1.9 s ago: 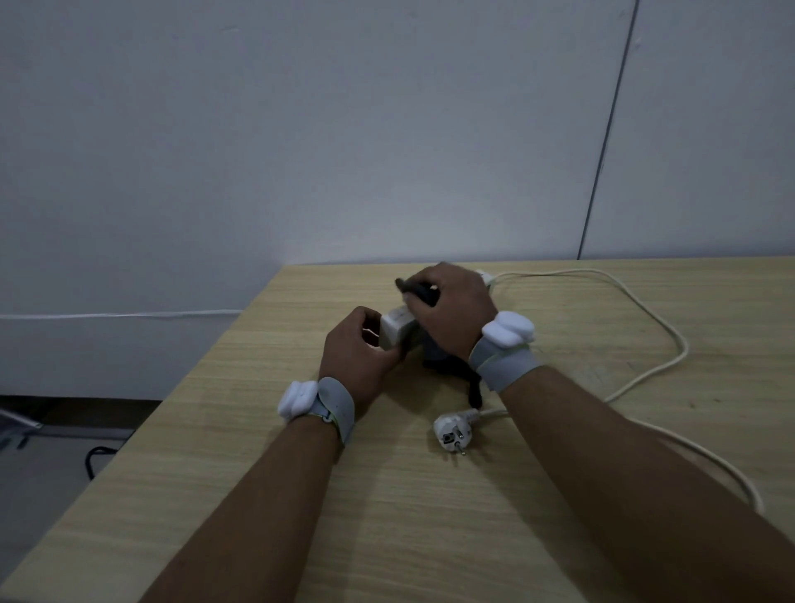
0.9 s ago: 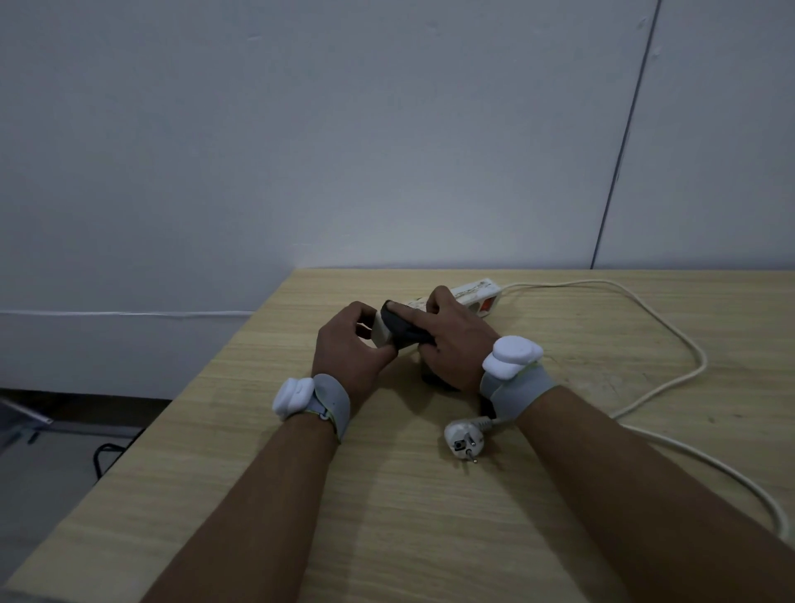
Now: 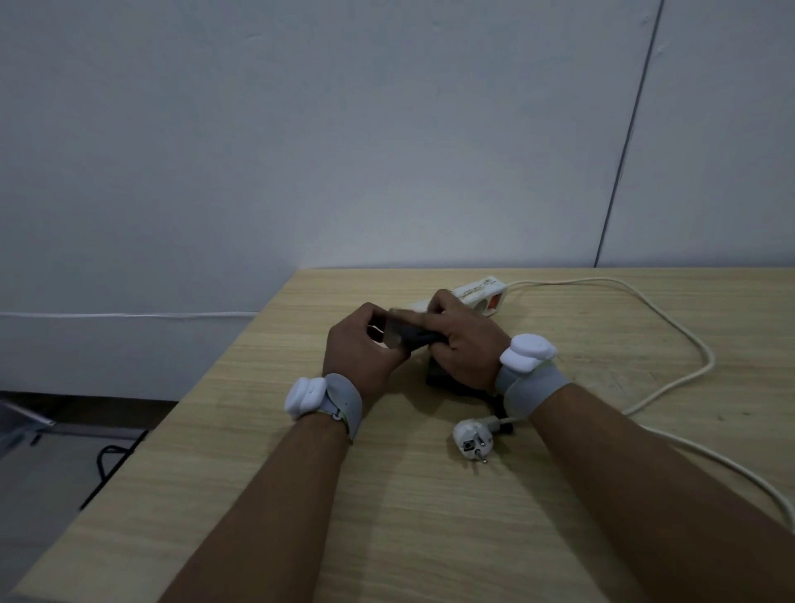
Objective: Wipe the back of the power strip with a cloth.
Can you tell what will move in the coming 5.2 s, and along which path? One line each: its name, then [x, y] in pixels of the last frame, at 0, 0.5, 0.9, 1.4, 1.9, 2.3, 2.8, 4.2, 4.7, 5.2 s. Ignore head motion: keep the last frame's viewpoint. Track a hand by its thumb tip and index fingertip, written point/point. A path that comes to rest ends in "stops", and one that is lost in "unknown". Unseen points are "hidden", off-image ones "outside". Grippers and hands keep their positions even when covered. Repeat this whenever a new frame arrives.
white power strip: [458, 297] [465, 299] [437, 314] [444, 314] [440, 315] [432, 319] [474, 295] [434, 314] [438, 312] [429, 309]
dark gray cloth: [425, 341] [431, 334] [498, 348] [531, 338] [497, 333] [469, 342] [420, 355] [482, 326] [487, 325] [470, 344]
left hand: [406, 343]/[395, 327] [402, 346]/[391, 332] [401, 345]/[392, 326] [400, 348]/[390, 330] [398, 344]/[391, 323] [402, 343]/[391, 324] [404, 335]/[397, 328] [410, 342]/[395, 326] [409, 337]/[396, 320] [402, 326]/[388, 308]
right hand: [438, 332]/[403, 301] [432, 329]/[401, 299] [478, 307]/[465, 278] [522, 293]/[511, 278] [493, 295]/[484, 272] [451, 296]/[442, 287] [400, 325]/[390, 297] [472, 271]/[477, 287] [487, 268]/[491, 289] [458, 286]/[445, 281]

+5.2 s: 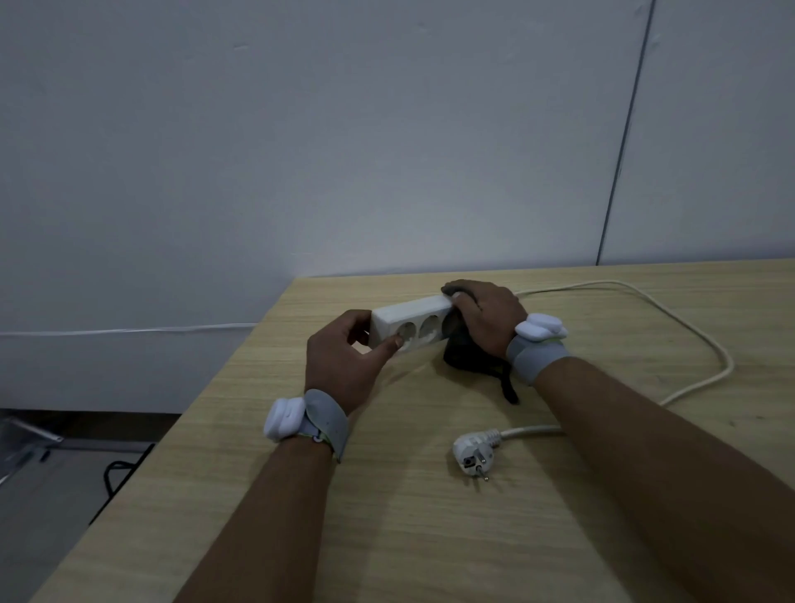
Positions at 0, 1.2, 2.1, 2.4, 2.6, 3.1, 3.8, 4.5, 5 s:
white power strip: [425, 320] [457, 298] [414, 322] [435, 312] [446, 304] [448, 305] [462, 300] [463, 307] [421, 332]
dark gray cloth: [470, 352] [421, 362] [432, 351] [392, 390] [407, 371] [403, 384] [410, 369] [412, 379] [449, 357]
left hand: [398, 338]/[383, 320] [404, 336]/[392, 321] [394, 331]/[380, 334] [374, 343]/[376, 339] [389, 333]/[380, 337] [390, 332]/[383, 339] [400, 339]/[385, 337] [400, 343]/[394, 339] [415, 355]/[396, 342]
right hand: [455, 293]/[442, 288] [407, 317]/[395, 295] [439, 292]/[426, 286] [377, 341]/[357, 324] [413, 322]/[402, 296] [396, 337]/[380, 311] [409, 316]/[400, 302] [393, 331]/[379, 312] [435, 300]/[426, 294]

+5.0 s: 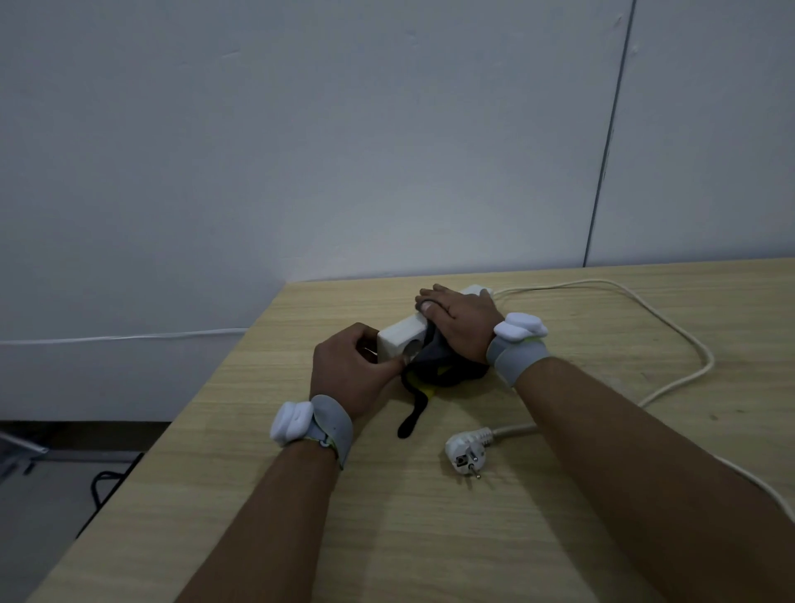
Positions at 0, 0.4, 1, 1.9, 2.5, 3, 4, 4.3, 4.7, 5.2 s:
white power strip: [412, 333] [427, 325] [433, 323] [433, 327] [419, 334] [400, 339] [414, 331] [438, 324] [404, 343] [433, 325]
dark gray cloth: [441, 358] [468, 344] [480, 339] [489, 342] [467, 357] [439, 370] [461, 319] [482, 314] [437, 355] [480, 334]
left hand: [407, 356]/[389, 344] [412, 353]/[392, 340] [413, 355]/[393, 339] [412, 359]/[395, 337] [410, 358]/[394, 336] [408, 354]/[394, 338] [397, 353]/[395, 323] [404, 355]/[404, 323] [404, 360]/[400, 328] [409, 354]/[409, 320]
right hand: [426, 302]/[417, 296] [449, 290]/[444, 289] [475, 277]/[477, 287] [481, 286]/[469, 286] [442, 302]/[428, 301] [418, 317]/[403, 313] [476, 263]/[468, 254] [490, 267]/[483, 263] [406, 307]/[402, 310] [463, 292]/[458, 295]

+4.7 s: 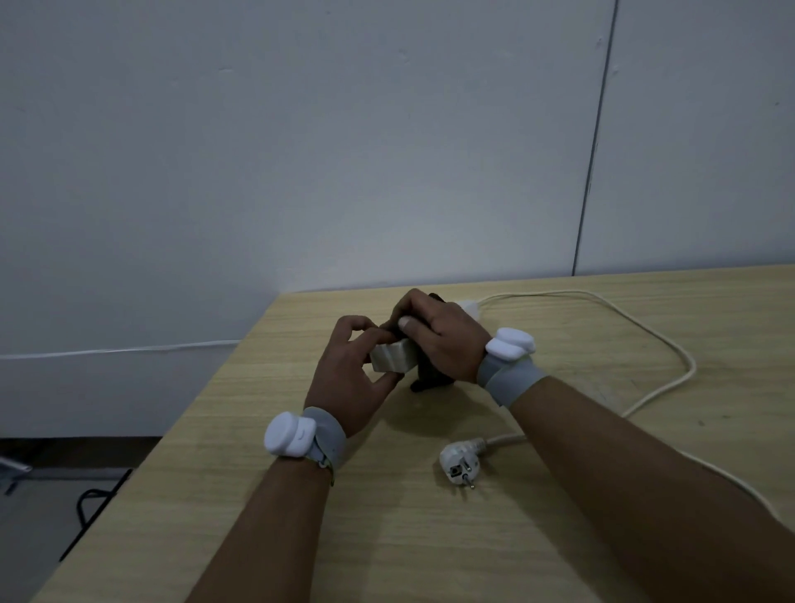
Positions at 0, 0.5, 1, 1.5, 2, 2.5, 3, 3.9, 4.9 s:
white power strip: [397, 354] [427, 338] [421, 333] [453, 318] [393, 338] [415, 332] [416, 333] [411, 330] [392, 327]
dark gray cloth: [430, 366] [473, 344] [463, 345] [413, 381] [430, 349] [466, 337] [488, 327] [550, 296] [528, 308]
left hand: [398, 371]/[393, 339] [403, 365]/[402, 332] [407, 356]/[361, 299] [390, 356]/[336, 298] [395, 355]/[343, 301] [394, 357]/[354, 305] [391, 357]/[362, 317] [384, 353]/[352, 324] [337, 343]/[345, 369]
right hand: [399, 318]/[395, 321] [456, 302]/[450, 305] [454, 301]/[444, 296] [387, 340]/[360, 336] [420, 317]/[412, 315] [462, 299]/[463, 306] [498, 295]/[499, 306] [583, 252]/[579, 265] [545, 260]/[536, 269]

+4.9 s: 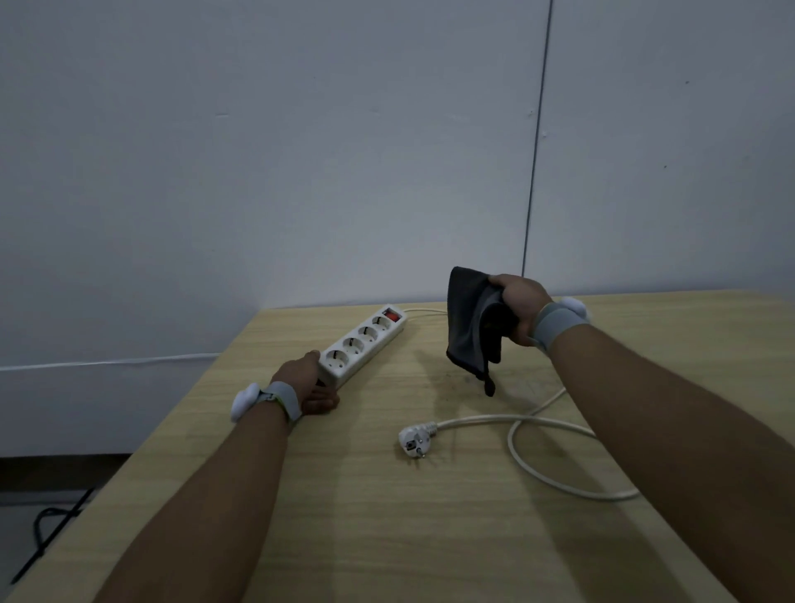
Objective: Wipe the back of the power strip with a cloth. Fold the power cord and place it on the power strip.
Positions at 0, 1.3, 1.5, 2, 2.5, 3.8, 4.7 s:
dark gray cloth: [473, 321] [459, 357] [471, 353] [532, 362] [681, 415] [763, 451] [794, 435]
left hand: [314, 350]/[319, 375] [457, 313]/[462, 310] [467, 299]/[470, 305] [535, 308]/[535, 322] [693, 359]/[676, 366] outside [569, 326]/[535, 359]
right hand: [486, 282]/[480, 290] [473, 311]/[479, 328] [499, 346]/[502, 343] [593, 336]/[590, 349] [782, 401]/[785, 425] [794, 441]/outside [624, 387]/[663, 410]

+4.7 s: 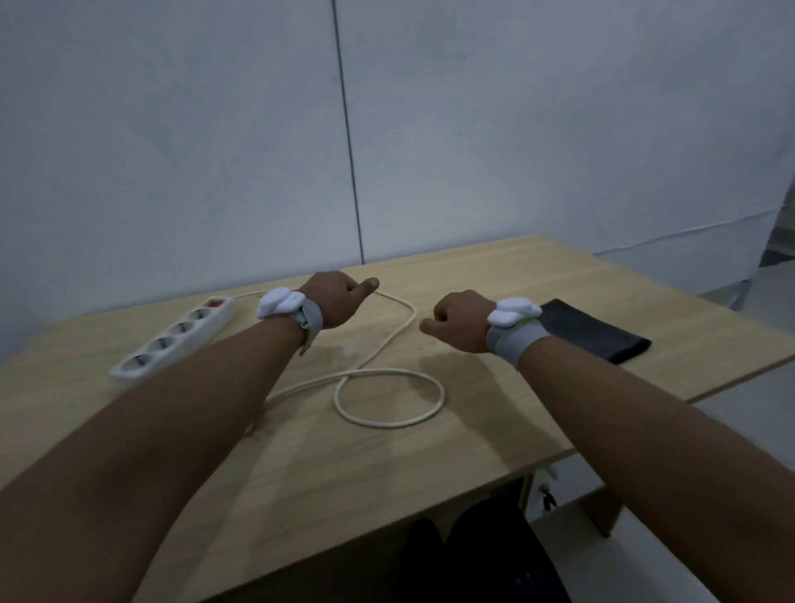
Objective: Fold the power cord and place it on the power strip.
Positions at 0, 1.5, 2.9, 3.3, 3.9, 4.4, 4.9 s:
white power cord with plug: [361, 369] [307, 279] [267, 273] [272, 279] [273, 272] [228, 280] [211, 269]
left hand: [376, 279]/[352, 315] [320, 302]/[314, 284] [230, 256]/[183, 238] [277, 307]/[274, 272] [272, 282]/[254, 294] [194, 232]/[208, 248] [148, 230]/[155, 247]
right hand: [422, 324]/[451, 337] [304, 227]/[298, 220] [261, 271]/[289, 285] [257, 287]/[275, 299] [268, 275]/[286, 282] [205, 241]/[207, 255] [210, 277]/[225, 251]

